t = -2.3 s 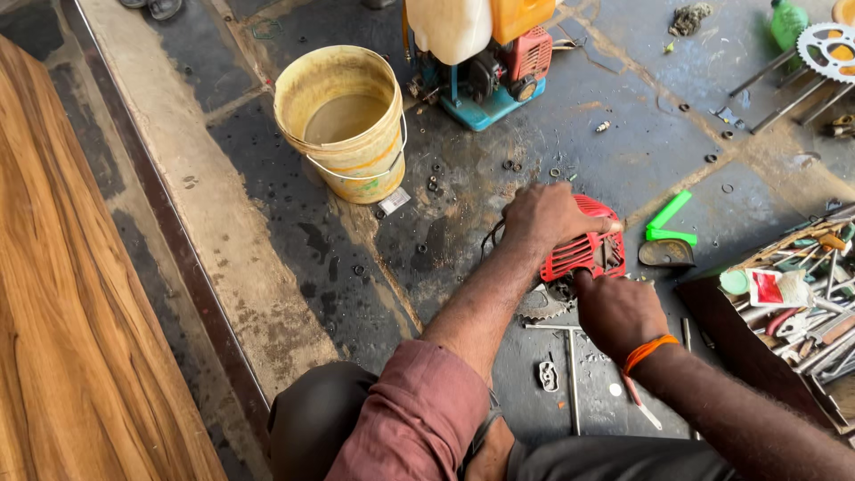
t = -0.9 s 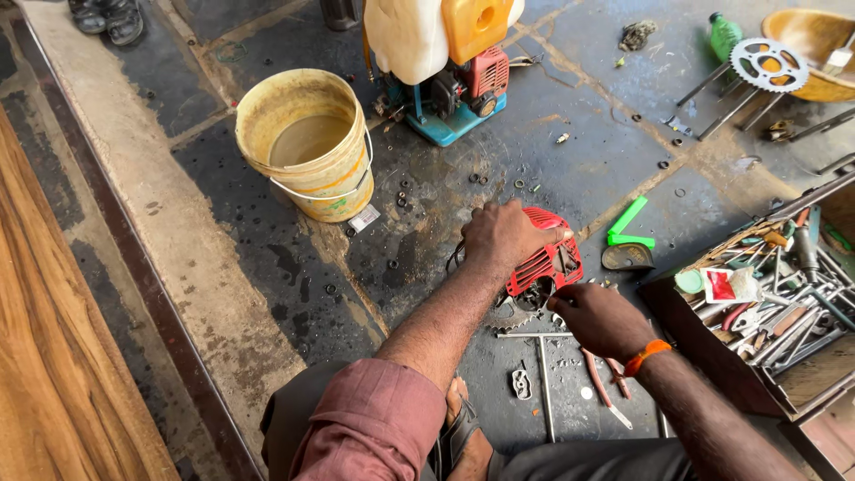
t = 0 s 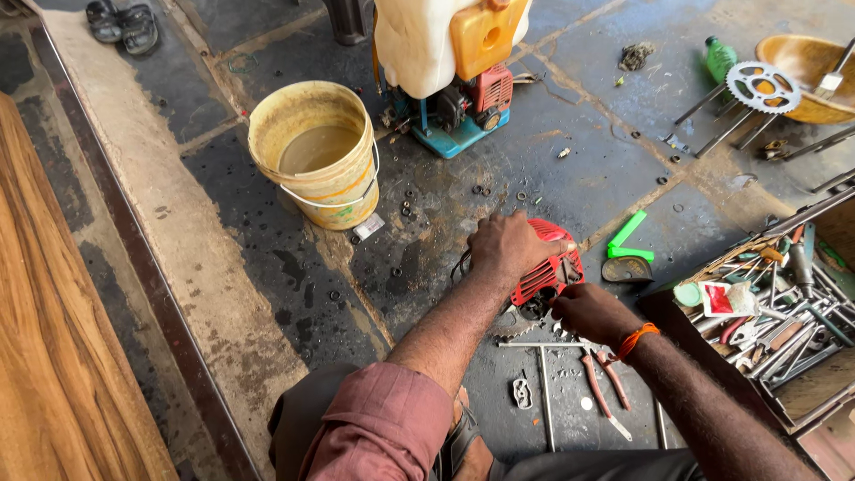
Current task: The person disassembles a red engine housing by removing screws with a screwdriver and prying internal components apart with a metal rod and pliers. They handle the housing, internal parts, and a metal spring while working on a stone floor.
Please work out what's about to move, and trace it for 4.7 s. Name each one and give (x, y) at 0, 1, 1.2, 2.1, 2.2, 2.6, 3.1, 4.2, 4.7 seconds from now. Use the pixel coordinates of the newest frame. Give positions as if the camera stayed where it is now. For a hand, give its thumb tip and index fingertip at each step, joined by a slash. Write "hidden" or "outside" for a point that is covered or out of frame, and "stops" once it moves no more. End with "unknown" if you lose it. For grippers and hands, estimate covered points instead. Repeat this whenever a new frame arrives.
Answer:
right hand: (553, 300)/(559, 317) (548, 304)/(555, 311) (558, 323)/(556, 316) (549, 308)/(559, 321) (544, 305)/(560, 319) (550, 308)/(563, 321) (543, 307)/(550, 315) (533, 303)/(528, 325) (557, 314)/(542, 319)

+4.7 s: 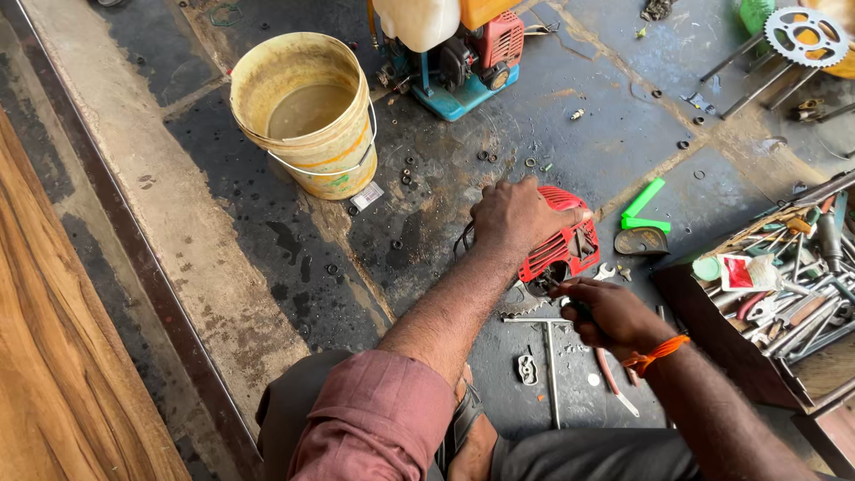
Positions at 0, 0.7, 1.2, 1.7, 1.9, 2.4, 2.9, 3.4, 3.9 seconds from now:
short thin metal rod tool: (558, 289) (553, 284) (555, 273) stops
right hand: (570, 289)/(553, 294) (563, 294)/(543, 289) (559, 274)/(559, 284) (558, 275)/(567, 272) stops

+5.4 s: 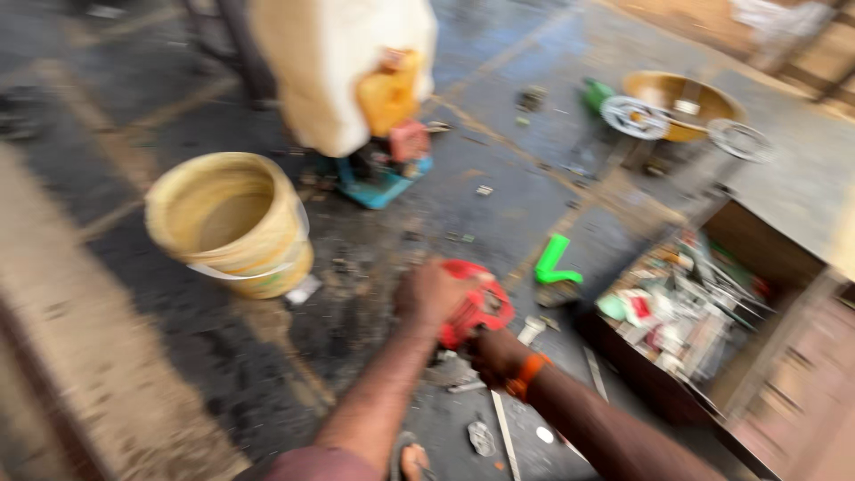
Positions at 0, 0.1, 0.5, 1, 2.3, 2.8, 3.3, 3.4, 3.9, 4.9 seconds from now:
short thin metal rod tool: hidden hidden (473, 336) (477, 344) (477, 345) (481, 342) (480, 337) (480, 342) (482, 346) (499, 413)
left hand: (488, 283)/(442, 268) (491, 282)/(442, 266) (489, 277)/(445, 269) (492, 281)/(443, 268) (492, 280)/(446, 267) (489, 279)/(441, 265) (492, 282)/(445, 267) (492, 281)/(446, 268) (489, 284)/(449, 271) (479, 267)/(440, 274)
right hand: (474, 367)/(470, 366) (475, 349)/(474, 358) (473, 345)/(473, 361) (475, 348)/(479, 363) (475, 353)/(484, 359) (473, 356)/(488, 350) (475, 350)/(488, 359) (474, 355)/(490, 363) (485, 367)/(495, 355) (503, 418)/(499, 409)

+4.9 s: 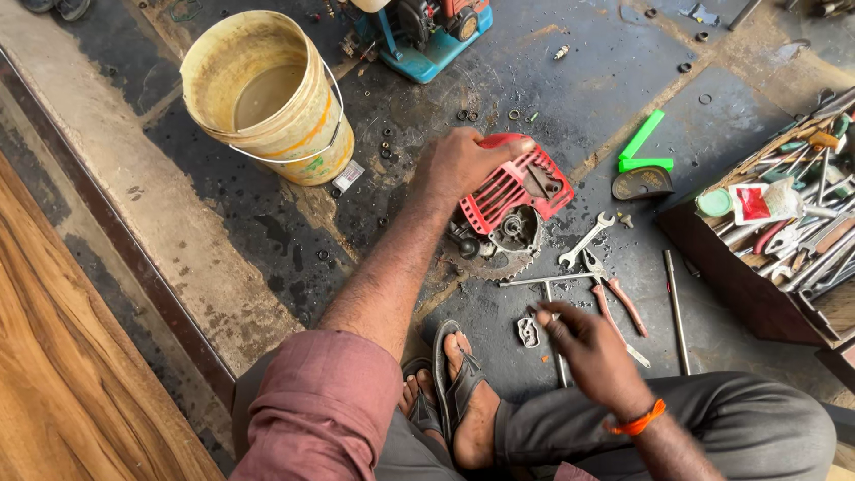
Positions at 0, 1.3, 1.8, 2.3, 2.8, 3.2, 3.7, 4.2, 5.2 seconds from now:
short thin metal rod tool: (537, 313) hidden hidden (526, 223) (528, 224) (528, 231) (526, 225) (522, 229) (556, 272)
left hand: (526, 145)/(481, 155) (546, 167)/(487, 144) (543, 160)/(487, 151) (532, 160)/(483, 153) (535, 156)/(480, 153) (540, 163)/(482, 151) (537, 162)/(483, 150) (541, 162)/(485, 150) (542, 175)/(494, 157)
right hand: (540, 319)/(538, 308) (531, 249)/(534, 239) (535, 235)/(540, 237) (531, 234)/(530, 230) (528, 222)/(528, 248) (529, 233)/(531, 257) (522, 228)/(528, 248) (520, 230)/(520, 257) (563, 281)/(561, 305)

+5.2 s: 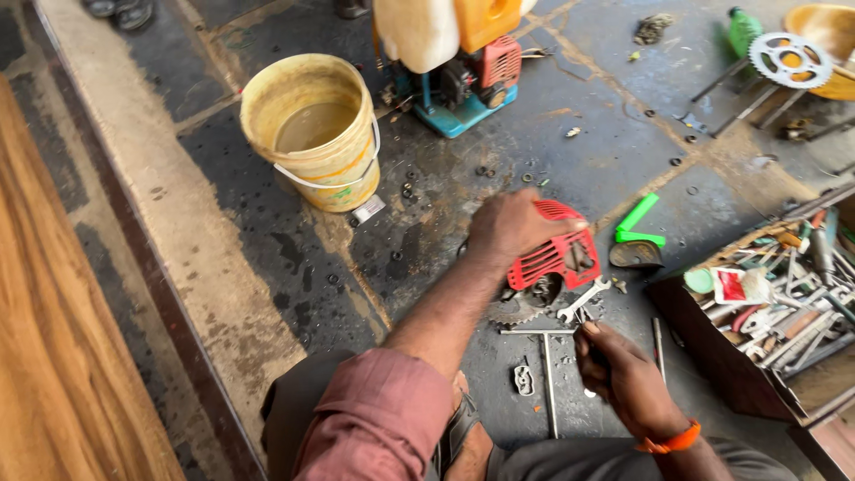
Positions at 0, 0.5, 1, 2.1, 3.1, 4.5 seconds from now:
red engine housing: (548, 250) (543, 255) (549, 255) (557, 260) (552, 252) (533, 260)
short thin metal rod tool: (585, 321) (649, 413) (595, 375) (560, 302) hidden hidden
left hand: (584, 230)/(534, 209) (572, 230)/(527, 211) (578, 232)/(526, 200) (588, 244)/(528, 204) (580, 231)/(520, 208) (550, 247)/(513, 212)
right hand: (592, 330)/(588, 353) (688, 408)/(655, 453) (596, 385)/(589, 402) (566, 309)/(569, 306) (654, 366)/(651, 370) (701, 451)/(731, 428)

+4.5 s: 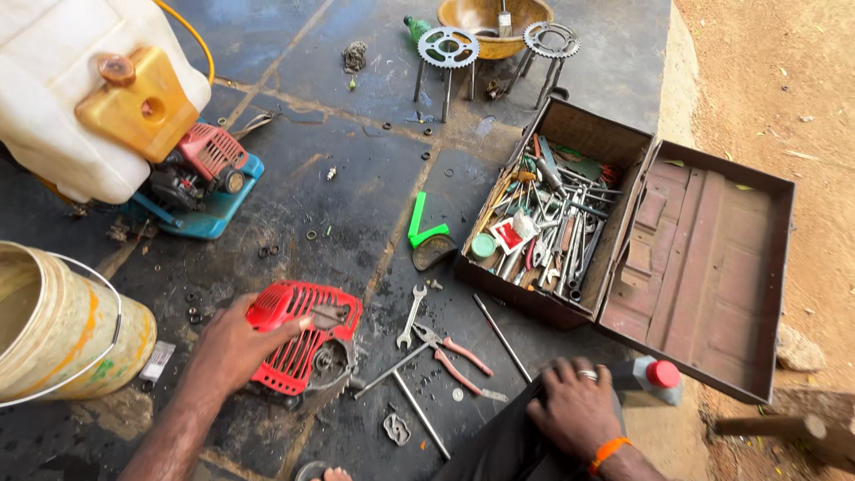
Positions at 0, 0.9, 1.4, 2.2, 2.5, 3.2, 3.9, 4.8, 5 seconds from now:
red engine housing: (302, 339) (329, 325) (303, 315) (294, 344) (299, 332) (305, 317) stops
long screwdriver with green handle: hidden hidden hidden (585, 226) (535, 320) (355, 357) (314, 356) (342, 370) (345, 377)
left hand: (303, 323)/(264, 300) (340, 321)/(277, 291) (318, 313)/(260, 283) (301, 330)/(265, 301) (299, 321)/(274, 292) (310, 306)/(261, 277) (298, 294)/(260, 283) (291, 300)/(258, 291) (296, 304)/(264, 294)
right hand: (533, 407)/(547, 368) (502, 237)/(504, 220) unknown

